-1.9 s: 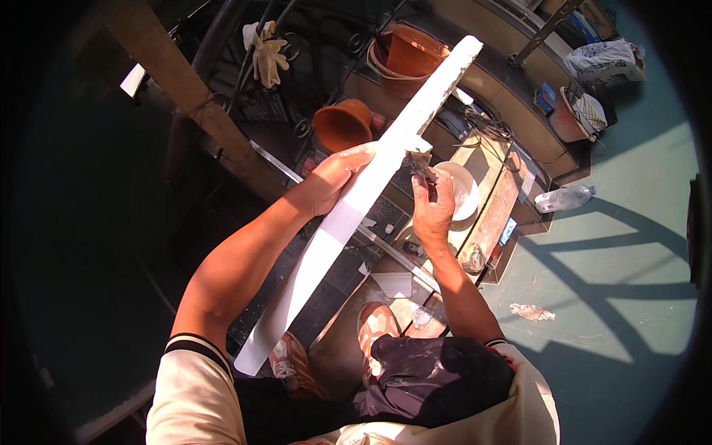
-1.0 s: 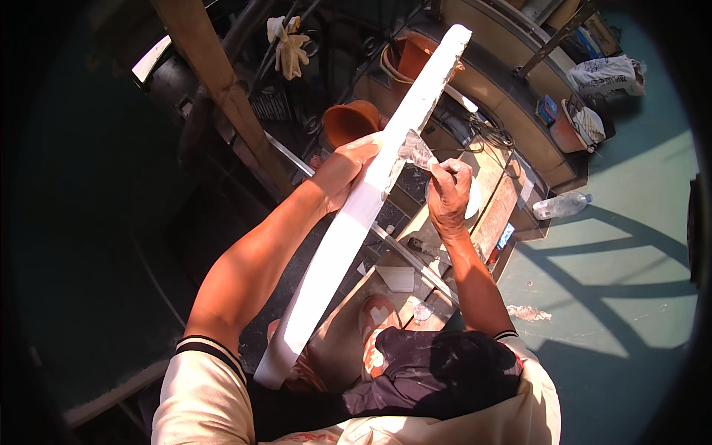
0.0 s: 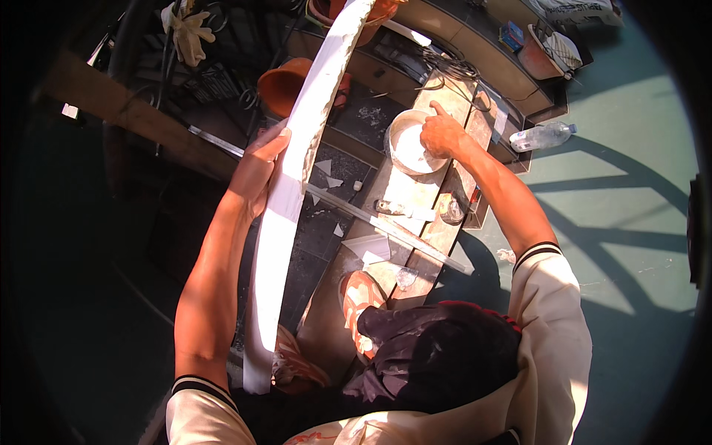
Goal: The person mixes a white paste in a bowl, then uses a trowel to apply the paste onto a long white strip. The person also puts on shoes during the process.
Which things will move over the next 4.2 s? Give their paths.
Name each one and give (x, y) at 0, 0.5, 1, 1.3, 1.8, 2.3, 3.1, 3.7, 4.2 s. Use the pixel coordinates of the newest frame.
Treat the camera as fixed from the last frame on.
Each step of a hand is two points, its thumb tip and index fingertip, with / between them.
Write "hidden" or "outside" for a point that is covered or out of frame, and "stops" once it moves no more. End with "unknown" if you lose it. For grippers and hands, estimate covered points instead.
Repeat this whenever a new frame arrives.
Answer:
long white molding strip: (296, 165) (308, 159) (322, 166) (315, 173) (326, 151) (329, 163) (325, 169) (318, 178) (316, 180)
metal putty knife: (428, 136) (417, 143) (447, 148) (397, 162) (382, 124) (359, 149) (348, 192) (359, 211) (377, 111)
left hand: (290, 131)/(303, 123) (305, 129)/(317, 125) (319, 133)/(329, 123) (314, 106)/(328, 96) (309, 61)/(328, 53) (306, 55)/(332, 53) (297, 51)/(324, 54) (293, 63)/(318, 64) (298, 75)/(323, 72)
right hand: (431, 148)/(435, 146) (429, 143)/(432, 143) (461, 153)/(455, 155) (412, 179)/(403, 174) (378, 148)/(377, 136) (361, 174)/(366, 159) (357, 206)/(352, 198) (375, 209)/(365, 208) (387, 140)/(381, 119)

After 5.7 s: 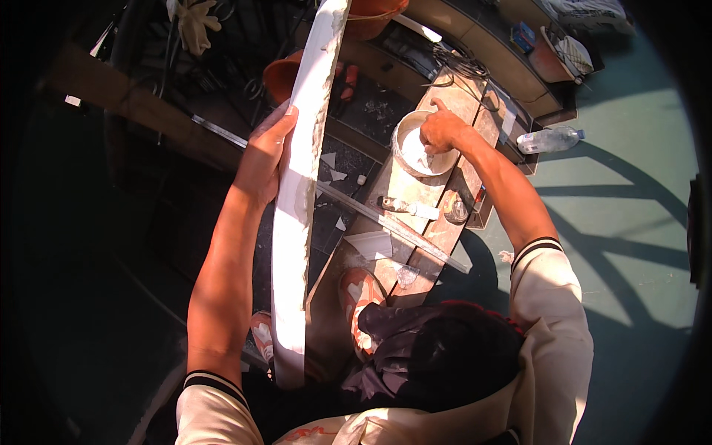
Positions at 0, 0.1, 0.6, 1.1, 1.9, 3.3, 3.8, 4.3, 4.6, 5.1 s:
long white molding strip: (300, 167) (301, 166) (314, 163) (321, 177) (333, 150) (329, 137) (308, 144) (316, 143) (282, 151) (274, 166)
metal putty knife: (427, 156) (426, 153) (421, 151) (445, 150) (377, 218) (375, 193) (369, 213) (361, 231) (435, 158) (434, 160)
left hand: (296, 108)/(306, 100) (299, 110)/(310, 105) (312, 114)/(322, 108) (320, 110)/(327, 107) (317, 27)/(335, 37) (302, 15)/(321, 20) (290, 16)/(308, 24) (295, 21)/(313, 28) (269, 31)/(286, 37) (264, 67)/(277, 69)
right hand: (434, 148)/(434, 146) (432, 148)/(433, 145) (431, 147)/(429, 145) (457, 150)/(455, 154) (378, 240)/(371, 224) (381, 214)/(382, 197) (384, 238)/(379, 223) (375, 241)/(369, 229) (450, 171)/(449, 163) (437, 145)/(441, 147)

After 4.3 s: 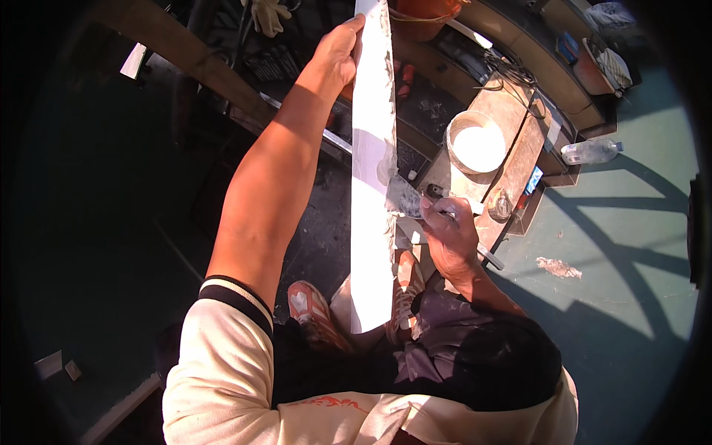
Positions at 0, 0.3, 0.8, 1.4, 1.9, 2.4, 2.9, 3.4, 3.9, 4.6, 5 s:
long white molding strip: (375, 128) (344, 131) (335, 144) (356, 135) (389, 126) (412, 116) (413, 117) (410, 123) (402, 129) (364, 134) (374, 136)
metal putty knife: (414, 205) (483, 152) (481, 158) (486, 143) (458, 213) (459, 245) (464, 259) (481, 259) (439, 188) (469, 151) (484, 145)
left hand: (360, 17)/(375, 25) (337, 23)/(351, 30) (331, 54)/(342, 58) (356, 49)/(367, 54) (383, 10)/(400, 20) outside/(411, 3) outside/(408, 1) outside/(408, 2) (398, 19)/(403, 27) (369, 46)/(378, 53) (382, 56)/(385, 57)
right hand: (425, 218)/(422, 201) (495, 165)/(495, 158) (485, 143)/(488, 146) (495, 144)/(497, 148) (466, 221)/(459, 209) (453, 255)/(463, 243) (460, 264)/(468, 263) (474, 266)/(485, 255) (445, 202)/(449, 188) (480, 139)/(481, 144) (492, 146)/(489, 145)

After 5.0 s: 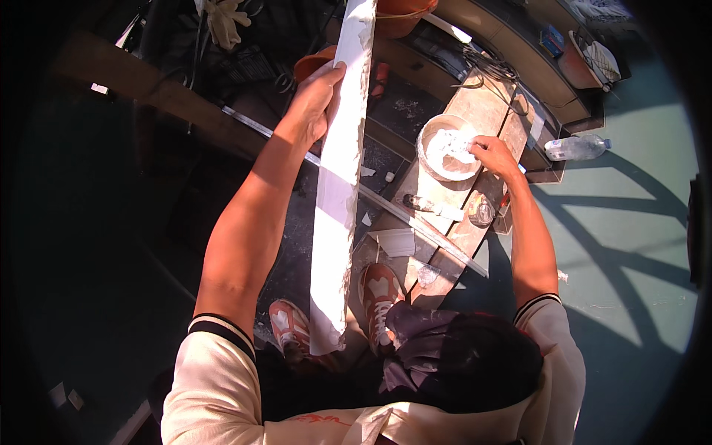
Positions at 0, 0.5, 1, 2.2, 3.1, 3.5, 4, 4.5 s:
long white molding strip: (342, 150) (357, 153) (352, 147) (352, 146) (355, 137) (359, 143) (355, 133) (356, 121)
metal putty knife: (463, 148) (404, 177) (391, 206) (412, 125) (415, 73) (440, 32) (431, 71) (433, 55)
left hand: (347, 62)/(352, 61) (356, 58)/(362, 58) (341, 49)/(362, 56) (354, 56)/(366, 56) (354, 69)/(361, 61) (363, 76)/(369, 67) (361, 78)/(378, 69) (356, 79)/(374, 70)
right hand: (471, 149)/(468, 148) (408, 196)/(410, 184) (400, 217)/(397, 206) (412, 145)/(415, 130) (437, 90)/(430, 77) (461, 45)/(456, 38) (436, 94)/(441, 81) (437, 77)/(442, 63)

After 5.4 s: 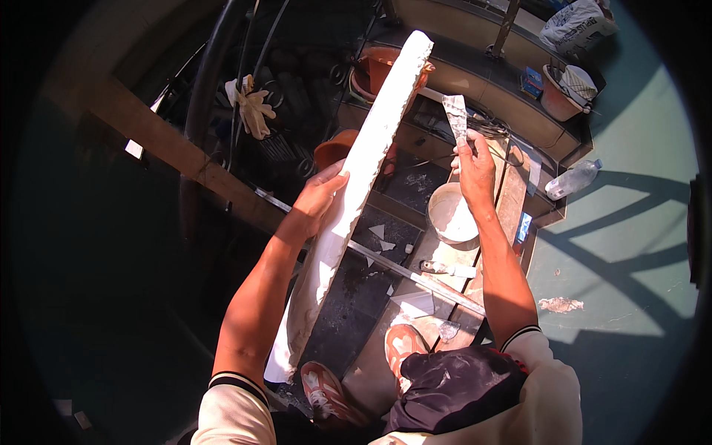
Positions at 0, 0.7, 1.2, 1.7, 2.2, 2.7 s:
long white molding strip: (350, 198) (285, 299) (174, 269) (101, 273) (167, 326) (105, 404)
metal putty knife: (458, 126) (328, 229) (260, 190) (211, 224) (395, 172) hidden
bowl of white paste: (455, 212) (455, 212) (455, 212) (455, 212) (455, 212) (471, 204)
left hand: (347, 175)/(354, 164) (322, 274)/(318, 267) (57, 325)/(51, 288) (95, 295)/(97, 266) (103, 317)/(97, 307) unknown
right hand: (453, 144)/(455, 136) (352, 267)/(341, 248) (270, 259)/(281, 235) (204, 293)/(226, 274) (367, 206)/(376, 202) (493, 208)/(496, 207)

